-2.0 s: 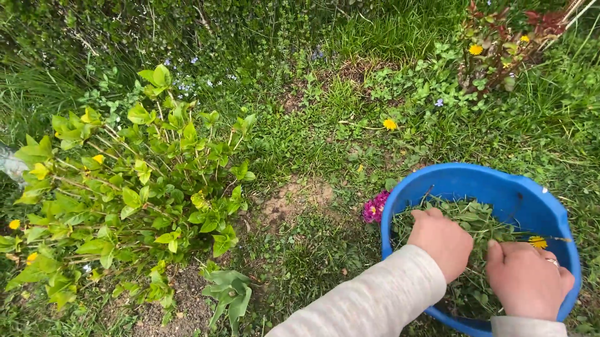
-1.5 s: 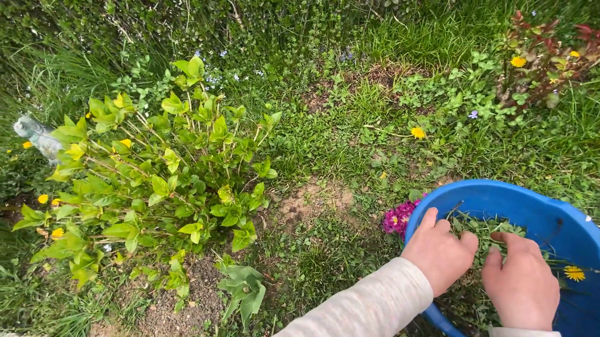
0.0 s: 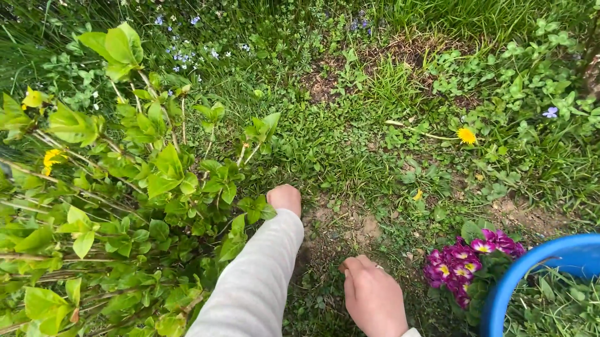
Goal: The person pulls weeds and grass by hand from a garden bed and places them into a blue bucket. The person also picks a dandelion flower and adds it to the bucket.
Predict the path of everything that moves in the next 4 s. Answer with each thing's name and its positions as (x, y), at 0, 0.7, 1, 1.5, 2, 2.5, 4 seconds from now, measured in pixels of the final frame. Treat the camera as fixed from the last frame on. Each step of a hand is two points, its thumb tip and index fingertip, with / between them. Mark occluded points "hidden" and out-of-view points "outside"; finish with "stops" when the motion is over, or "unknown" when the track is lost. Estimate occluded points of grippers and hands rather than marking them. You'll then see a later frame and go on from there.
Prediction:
tuft of grass blades: hidden hidden (307, 213) (331, 240) stops
left hand: (281, 198)/(284, 203) (292, 205)/(291, 213) (311, 218)/(319, 233) (331, 253)/(330, 262) (329, 253)/(329, 261) (329, 253)/(329, 262) (332, 249)/(332, 259)
right hand: (351, 277)/(347, 272) (331, 319)/(341, 313) (331, 302)/(342, 310) (333, 187)/(323, 161) (350, 187)/(349, 196) (331, 174)/(351, 180) (416, 196)/(423, 203)

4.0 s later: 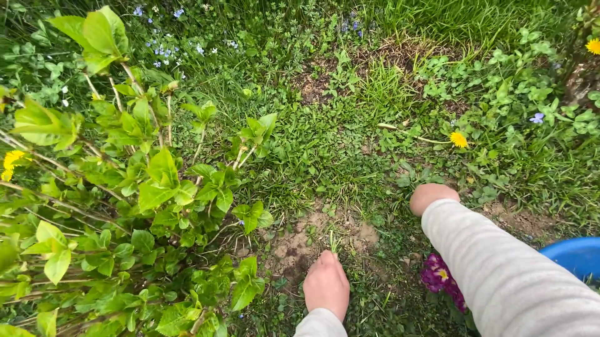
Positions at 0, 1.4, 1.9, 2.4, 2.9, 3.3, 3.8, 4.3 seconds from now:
tuft of grass blades: (333, 244) hidden (288, 204) (265, 197) (267, 199) (264, 199) (263, 199) (269, 198)
handful of leafy weeds and grass: hidden (324, 243) (322, 240) (284, 151) (290, 178) (292, 169) (294, 158) (297, 146)
left hand: (333, 256)/(333, 267) (284, 183)/(273, 198) (291, 220)/(287, 222) (288, 198)/(276, 206) (284, 210)/(275, 209) (278, 215)/(271, 215) (285, 214)/(275, 211) (282, 209)/(275, 209)
right hand: (417, 200)/(422, 206) (328, 251)/(338, 259) (325, 247)/(334, 259) (284, 160)/(298, 151) (292, 191)/(302, 194) (269, 156)/(278, 151) (278, 167)/(287, 171) (297, 154)/(306, 156)

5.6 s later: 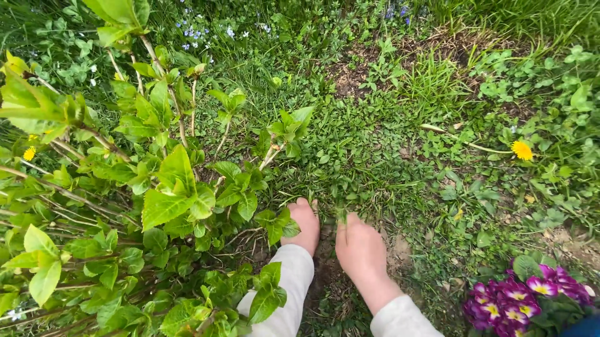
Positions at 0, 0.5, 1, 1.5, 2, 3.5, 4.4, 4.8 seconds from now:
tuft of grass blades: (307, 199) (310, 207) (358, 185) (369, 199) (339, 171) (413, 336) hidden hidden
handful of leafy weeds and grass: (341, 214) (349, 266) (348, 265) (349, 265) (350, 264) outside outside outside
left hand: (305, 211)/(299, 215) (313, 224)/(309, 222) (365, 186)/(344, 176) (371, 207)/(365, 216) (337, 177)/(328, 179) outside outside outside
right hand: (345, 223)/(346, 232) (355, 272)/(356, 269) (354, 272)/(358, 270) (351, 276)/(354, 270) (353, 270)/(357, 267) outside outside outside

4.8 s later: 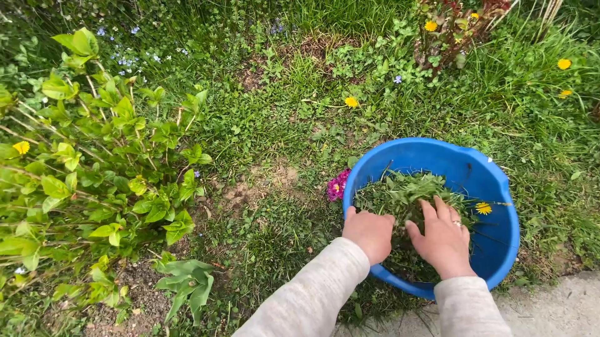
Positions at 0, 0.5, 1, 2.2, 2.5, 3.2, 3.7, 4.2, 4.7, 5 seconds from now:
small bunch of grass blades: hidden hidden hidden hidden hidden hidden hidden (260, 210) (250, 211) (244, 211)
handful of grass and weeds: hidden hidden hidden hidden hidden hidden hidden (291, 221) (290, 222) (308, 219)
left hand: (381, 236)/(387, 228) (389, 247)/(381, 244) (329, 259)/(331, 245) (255, 217)/(246, 221) (253, 219)/(249, 223) (252, 226)/(251, 228) (247, 203)/(244, 214) (257, 214)/(255, 217) (239, 220)/(239, 216) (244, 227)/(244, 224)
right hand: (407, 226)/(419, 206) (406, 234)/(409, 238) (381, 247)/(377, 239) (260, 209)/(275, 205) (266, 210)/(274, 215) (263, 187)/(274, 198) (264, 202)/(272, 210) (291, 217)/(295, 229) (291, 222)/(294, 230) (310, 222)/(310, 226)

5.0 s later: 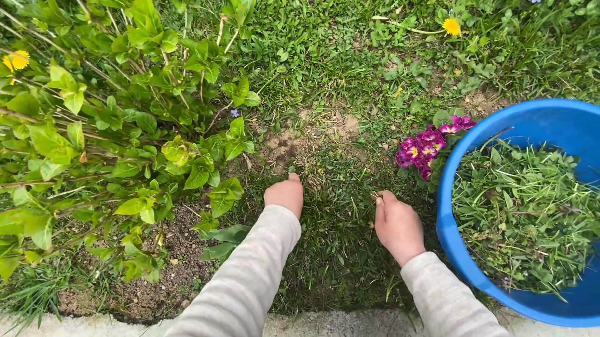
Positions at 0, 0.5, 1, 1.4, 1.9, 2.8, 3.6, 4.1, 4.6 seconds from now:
small bunch of grass blades: (292, 170) hidden hidden hidden hidden (327, 266) (336, 267) (382, 274) (383, 270)
handful of grass and weeds: (377, 196) (377, 212) (378, 230) (379, 247) (385, 250) (396, 256) (388, 277) (400, 265) (409, 254)
left hand: (291, 190)/(291, 185) (307, 212)/(296, 216) (305, 231)/(307, 225) (320, 257)/(320, 258) (319, 266)/(294, 270) (326, 276)/(319, 290) (335, 283)/(331, 288) (404, 301)/(368, 282) (375, 282)/(373, 279)
right hand: (380, 202)/(377, 204) (369, 230)/(386, 236) (386, 272)/(383, 273) (378, 254)/(393, 272) (338, 204)/(362, 208) (379, 256)/(408, 265) (392, 289)/(397, 298) (409, 263)/(436, 264) (408, 257)/(414, 272)

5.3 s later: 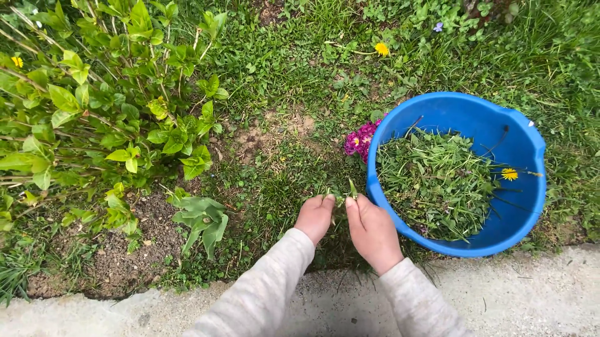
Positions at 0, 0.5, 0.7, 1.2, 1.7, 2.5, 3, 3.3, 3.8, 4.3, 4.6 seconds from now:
small bunch of grass blades: (333, 197) (440, 138) (421, 137) hidden hidden hidden hidden hidden hidden hidden hidden
handful of grass and weeds: (352, 190) (464, 140) (448, 145) hidden hidden hidden hidden hidden hidden hidden hidden
left hand: (329, 196)/(337, 206) (436, 162)/(426, 137) (421, 172)/(425, 147) (415, 188)/(418, 190) (402, 194)/(405, 193) (210, 293)/(160, 273) (198, 275)/(188, 270) (194, 294)/(193, 272) (206, 268)/(204, 273) (228, 272)/(205, 264) (229, 271)/(221, 269)
right hand: (355, 199)/(351, 215) (458, 153)/(474, 128) (453, 160)/(458, 151) (452, 180)/(453, 166) (440, 180)/(436, 164) (288, 259)/(287, 253) (255, 269)/(259, 268) (254, 260)/(260, 263) (248, 259)/(254, 262) (239, 257)/(240, 242) (244, 253)/(250, 251)

